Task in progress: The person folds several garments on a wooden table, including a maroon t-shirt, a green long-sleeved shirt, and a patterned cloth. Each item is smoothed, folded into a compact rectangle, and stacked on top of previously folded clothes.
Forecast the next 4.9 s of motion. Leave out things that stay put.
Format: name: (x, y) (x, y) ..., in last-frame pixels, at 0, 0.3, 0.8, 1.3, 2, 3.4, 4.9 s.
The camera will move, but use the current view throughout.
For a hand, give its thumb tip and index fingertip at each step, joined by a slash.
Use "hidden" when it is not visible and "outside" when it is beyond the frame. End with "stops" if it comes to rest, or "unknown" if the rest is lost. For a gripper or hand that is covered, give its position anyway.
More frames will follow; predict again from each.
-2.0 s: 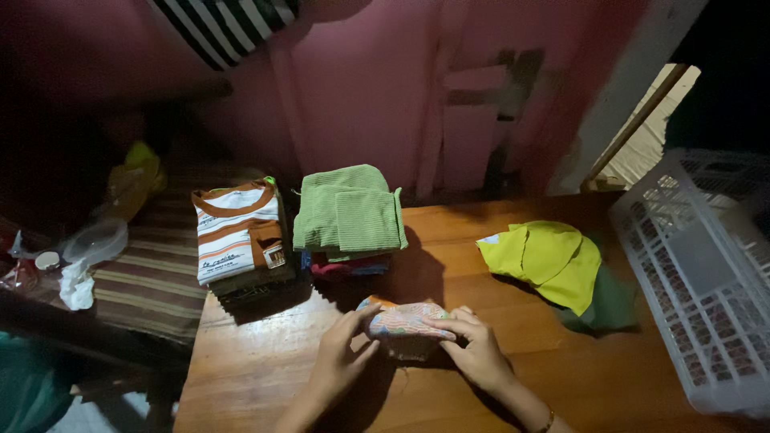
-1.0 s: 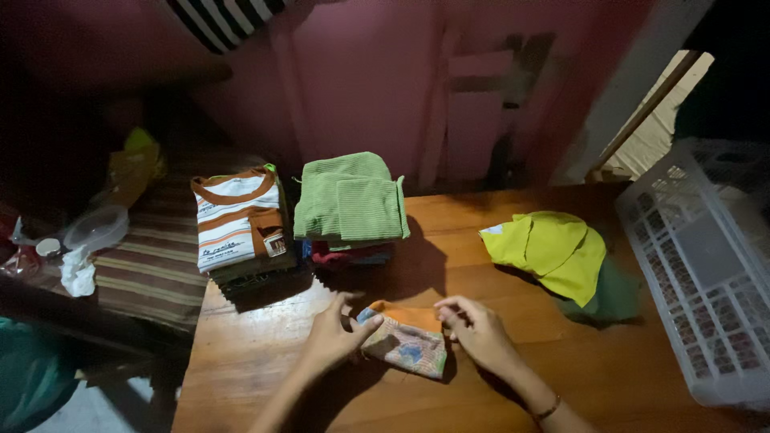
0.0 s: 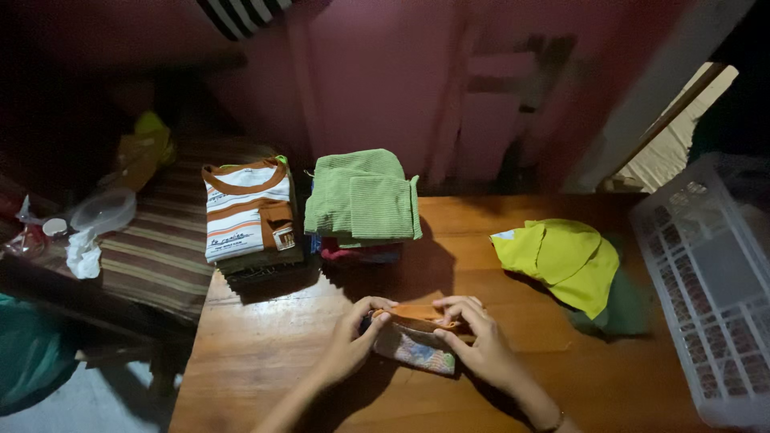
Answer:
patterned cloth with orange trim: (415, 340) (417, 345) (422, 342) (405, 341) (385, 227) hidden (371, 193)
yellow-green shirt with dark green sleeves: (567, 268) (567, 268) (567, 268) hidden hidden hidden (608, 254)
left hand: (387, 315)/(390, 313) (386, 312)/(389, 312) (392, 305)/(382, 311) (389, 305)/(386, 309) (364, 229)/(331, 203) (358, 181)/(349, 165) (548, 258)/(555, 233)
right hand: (437, 332)/(451, 324) (433, 334)/(450, 329) (430, 326)/(440, 306) (412, 353)/(401, 309) (401, 221)/(411, 190) (362, 199)/(357, 170) (558, 249)/(578, 231)

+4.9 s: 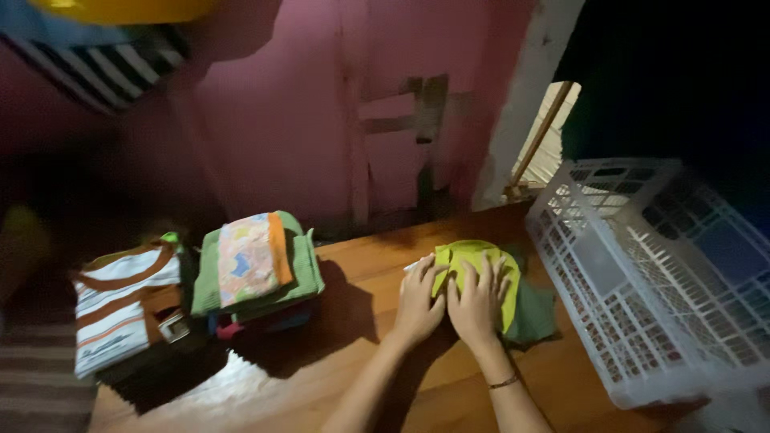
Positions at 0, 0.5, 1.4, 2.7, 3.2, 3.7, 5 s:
yellow-green shirt with dark green sleeves: (484, 281) (487, 282) (462, 297) (455, 296) (447, 325) (423, 303) (408, 374)
left hand: (442, 291)/(443, 265) (443, 282)/(431, 265) (439, 295)/(429, 288) (386, 259)/(386, 253) (447, 289)/(442, 292) (397, 270)/(390, 270) (390, 312)/(374, 294)
right hand: (450, 280)/(464, 259) (461, 280)/(469, 260) (463, 278)/(486, 254) (531, 265)/(519, 265) (463, 272)/(454, 273) (459, 277)/(468, 275) (400, 316)/(409, 302)

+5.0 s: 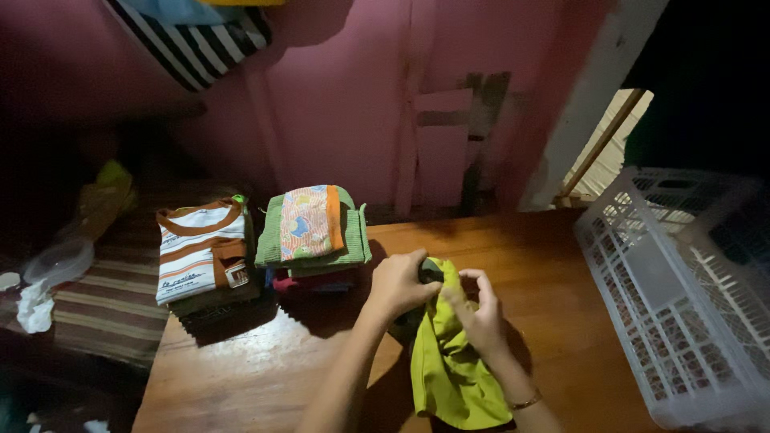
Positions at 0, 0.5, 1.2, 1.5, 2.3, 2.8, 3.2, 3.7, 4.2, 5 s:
yellow-green shirt with dark green sleeves: (450, 345) (448, 337) (447, 307) (439, 300) (392, 356) (400, 358) (360, 389) (345, 354) (356, 291) (354, 368)
left hand: (439, 285)/(425, 267) (432, 294)/(433, 284) (426, 269)/(417, 275) (412, 257)/(412, 255) (351, 308)/(362, 304) (348, 383)/(340, 314) (299, 418)/(319, 391) (300, 374)/(306, 333) (272, 341)/(279, 313) outside/(286, 429)
right hand: (448, 291)/(457, 280) (458, 300)/(462, 279) (451, 294)/(465, 277) (465, 299)/(465, 288) (437, 351)/(434, 315) (409, 362)/(387, 319) (407, 349)/(401, 341) (410, 346)/(394, 311) (447, 302)/(429, 289) (448, 424)/(436, 396)

